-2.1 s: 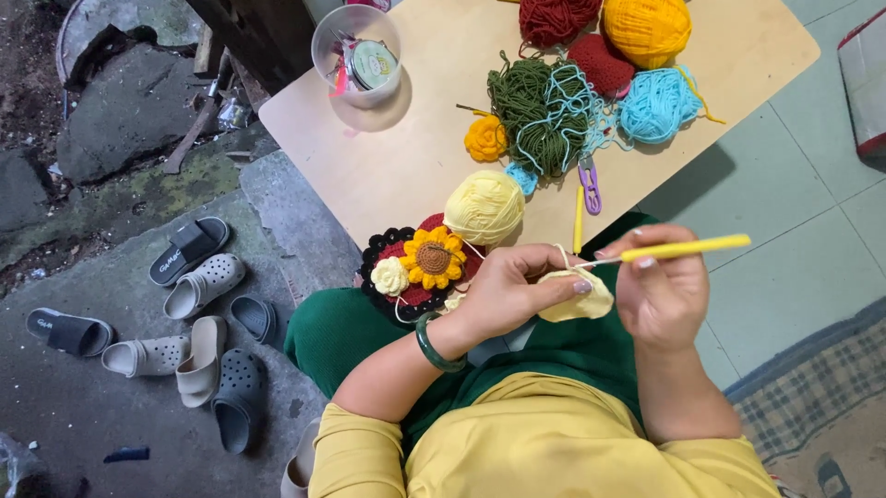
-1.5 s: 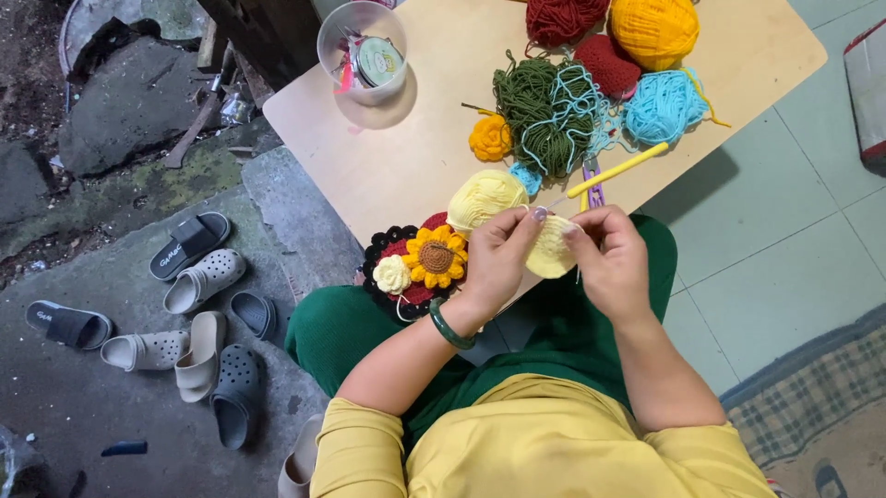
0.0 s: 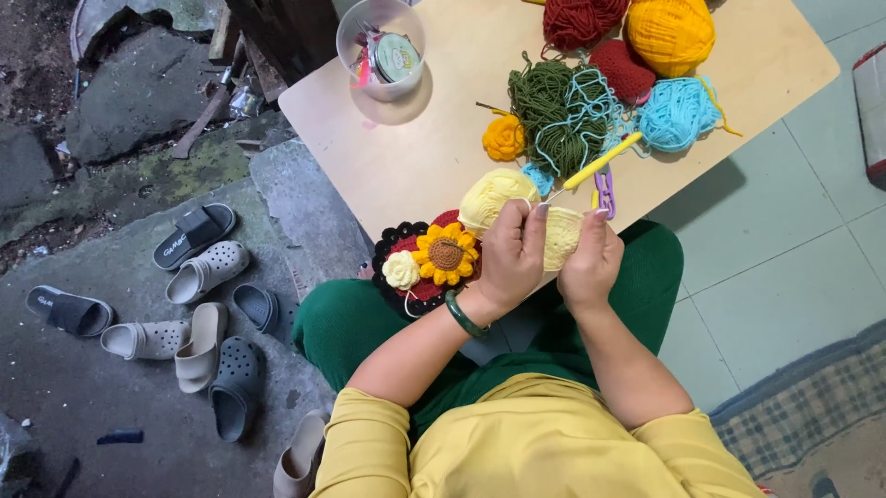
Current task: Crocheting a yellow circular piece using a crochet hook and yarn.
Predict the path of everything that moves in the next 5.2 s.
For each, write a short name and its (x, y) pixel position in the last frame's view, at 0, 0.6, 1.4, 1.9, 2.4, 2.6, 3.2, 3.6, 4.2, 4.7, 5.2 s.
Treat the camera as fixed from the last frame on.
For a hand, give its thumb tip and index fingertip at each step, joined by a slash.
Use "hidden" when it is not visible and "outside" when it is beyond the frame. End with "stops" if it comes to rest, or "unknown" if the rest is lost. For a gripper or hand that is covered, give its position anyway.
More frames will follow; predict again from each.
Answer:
yellow-handled crochet hook: (595, 166) (626, 219) (630, 279) (635, 286) (646, 281) (648, 286) (677, 277) (680, 280) (680, 288) (688, 303) (642, 346)
pale yellow crocheted circle: (558, 239) (550, 258) (553, 282) (554, 285) (562, 285) (563, 283) (551, 285) (553, 290) (560, 296) (556, 291) (555, 279)
left hand: (540, 207)/(534, 228) (550, 216)/(543, 231) (565, 273)/(574, 211) (572, 283)/(586, 223) (568, 276)/(580, 224) (568, 278)/(580, 222) (564, 288)/(583, 232) (563, 287)/(586, 228) (569, 293)/(591, 237) (564, 288)/(588, 234) (573, 281)/(582, 225)
right hand: (606, 215)/(569, 247) (602, 214)/(594, 207) (583, 269)/(598, 263) (585, 279)/(598, 274) (601, 280)/(611, 277) (601, 282)/(605, 281) (622, 284)/(629, 281) (627, 283)/(629, 279) (638, 296)/(631, 285) (623, 292)/(627, 289) (589, 312)/(612, 304)

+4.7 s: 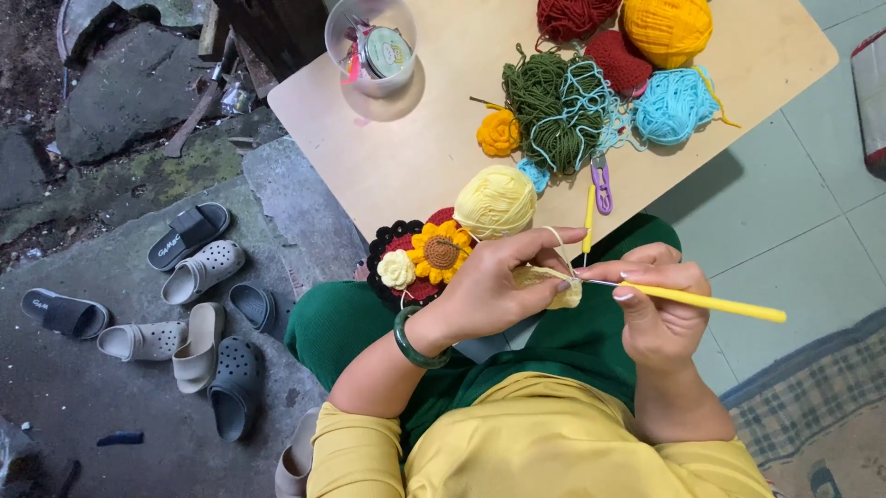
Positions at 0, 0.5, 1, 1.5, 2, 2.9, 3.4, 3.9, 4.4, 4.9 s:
yellow-handled crochet hook: (687, 297) (640, 342) (665, 342) (683, 280) (647, 324) (676, 286) (676, 279) (680, 288) (699, 288) (678, 320)
pale yellow crocheted circle: (552, 288) (551, 275) (575, 305) (560, 280) (562, 296) (555, 285) (550, 284) (562, 288) (557, 288) (556, 277)
left hand: (561, 284)/(584, 229) (570, 277)/(578, 219) (592, 295)/(596, 237) (574, 271)/(582, 213) (589, 295)/(584, 224) (577, 287)/(586, 225) (571, 287)/(584, 229) (577, 283)/(586, 231) (572, 284)/(587, 233) (573, 275)/(581, 230)
right hand: (620, 287)/(624, 284) (586, 308)/(609, 300) (617, 329)/(633, 310) (658, 284)/(643, 274) (595, 313)/(610, 297) (645, 286)/(643, 276) (652, 283)/(644, 274) (646, 292)/(638, 278) (647, 290)/(646, 284) (614, 300)/(623, 293)

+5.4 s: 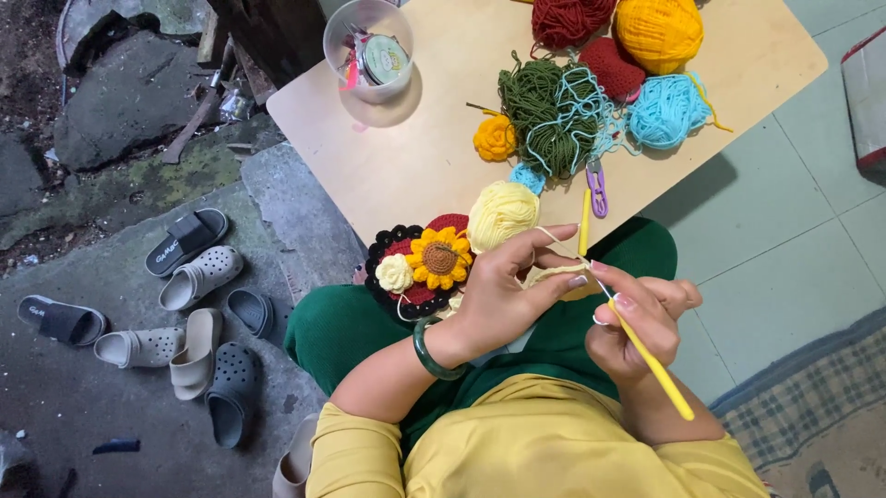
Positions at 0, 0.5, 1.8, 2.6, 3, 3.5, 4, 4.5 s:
yellow-handled crochet hook: (641, 346) (676, 329) (670, 320) (680, 309) (678, 300) (674, 293) (674, 295) (687, 282)
pale yellow crocheted circle: (562, 279) (563, 294) (557, 296) (555, 293) (547, 289) (547, 293) (565, 298) (553, 293)
left hand: (583, 278)/(579, 226) (581, 285)/(581, 221) (584, 300)/(577, 214) (578, 298)/(583, 224) (571, 294)/(580, 222) (567, 296)/(585, 231) (580, 292)/(586, 229) (565, 292)/(584, 234)
right hand: (597, 316)/(617, 306) (629, 323)/(634, 303) (632, 323)/(636, 305) (646, 307)/(644, 297) (647, 299)/(642, 293) (650, 298)/(640, 287) (648, 301)/(636, 287) (651, 286)/(640, 285)

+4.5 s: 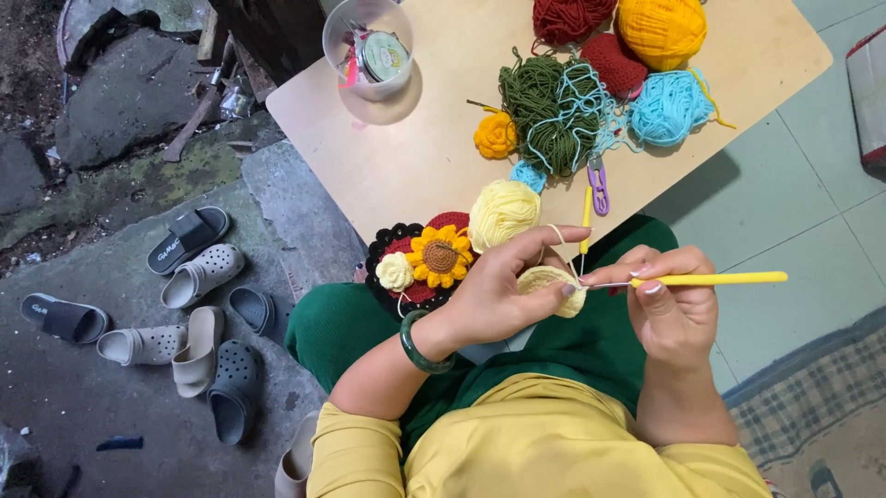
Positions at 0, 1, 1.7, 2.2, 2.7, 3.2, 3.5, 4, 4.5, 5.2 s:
yellow-handled crochet hook: (689, 279) (689, 328) (692, 311) (702, 321) (645, 344) (689, 326) (704, 298) (635, 346) (660, 317) (683, 296)
pale yellow crocheted circle: (554, 290) (565, 289) (563, 299) (559, 294) (566, 275) (575, 297) (565, 288) (567, 278) (555, 282) (552, 288)
left hand: (565, 290)/(585, 232) (576, 288)/(581, 209) (579, 291)/(586, 213) (573, 291)/(583, 220) (585, 279)/(579, 215) (583, 290)/(584, 210) (580, 283)/(585, 207) (588, 282)/(577, 207) (581, 284)/(565, 199) (572, 300)/(580, 220)
right hand: (653, 284)/(642, 282) (648, 329)/(635, 308) (669, 319)/(650, 310) (663, 326)/(641, 313) (604, 316)/(597, 309) (663, 328)/(638, 311) (687, 304)/(652, 296) (601, 317)/(593, 313) (631, 303)/(623, 309) (670, 297)/(650, 300)

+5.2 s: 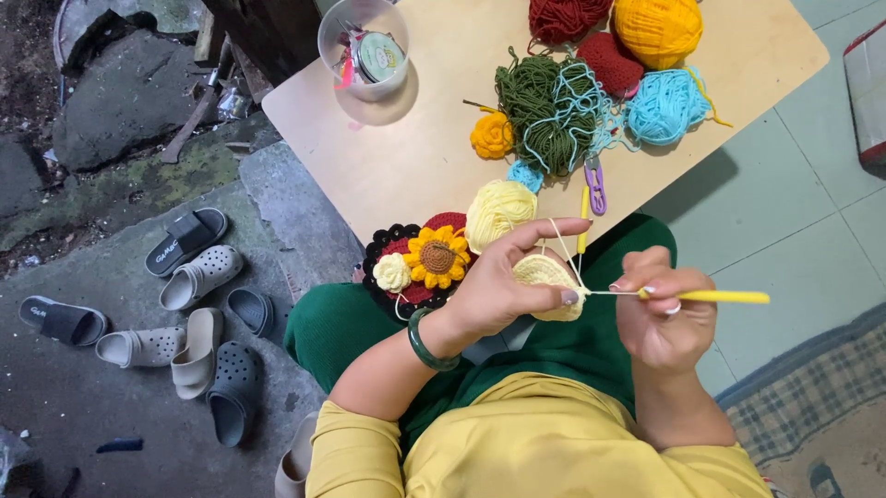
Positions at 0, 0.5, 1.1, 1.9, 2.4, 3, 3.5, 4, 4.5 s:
yellow-handled crochet hook: (681, 295) (681, 300) (693, 314) (705, 308) (640, 339) (674, 311) (676, 295) (697, 302) (683, 329)
left hand: (570, 300)/(578, 219) (578, 292)/(584, 217) (566, 280)/(578, 215) (580, 287)/(579, 207) (584, 278)/(574, 220) (580, 294)/(565, 198) (584, 304)/(581, 213) (579, 297)/(587, 217) (574, 277)/(574, 209)
right hand: (668, 295)/(648, 299) (661, 303)/(639, 300) (645, 304)/(627, 297) (683, 311)/(655, 300) (603, 320)/(594, 313) (646, 310)/(637, 307) (658, 299)/(640, 294) (674, 309)/(650, 304) (635, 316)/(620, 305)

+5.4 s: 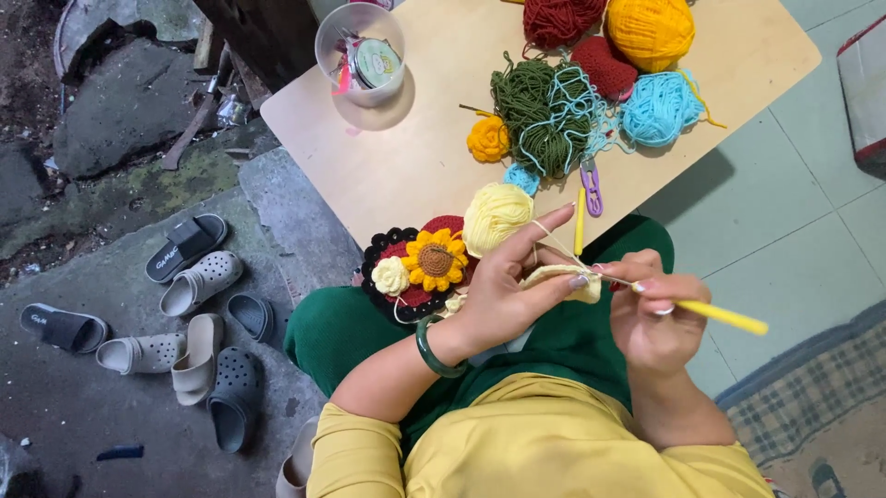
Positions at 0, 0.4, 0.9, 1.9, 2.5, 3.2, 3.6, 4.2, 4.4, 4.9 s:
yellow-handled crochet hook: (684, 303) (631, 350) (681, 308) (693, 293) (654, 347) (700, 297) (658, 335) (669, 324) (681, 317) (677, 302)
left hand: (582, 284)/(571, 205) (597, 309)/(586, 222) (573, 306)/(572, 216) (571, 296)/(582, 224) (570, 278)/(567, 213) (579, 295)/(583, 217) (576, 283)/(572, 216) (575, 295)/(568, 216) (576, 303)/(577, 224) (575, 303)/(579, 228)
right hand: (665, 302)/(638, 297) (594, 327)/(590, 329) (652, 315)/(639, 312) (666, 293)/(646, 297) (609, 318)/(607, 310) (685, 305)/(657, 302) (628, 327)/(609, 312) (632, 324)/(627, 322) (650, 316)/(638, 316) (660, 306)/(642, 303)

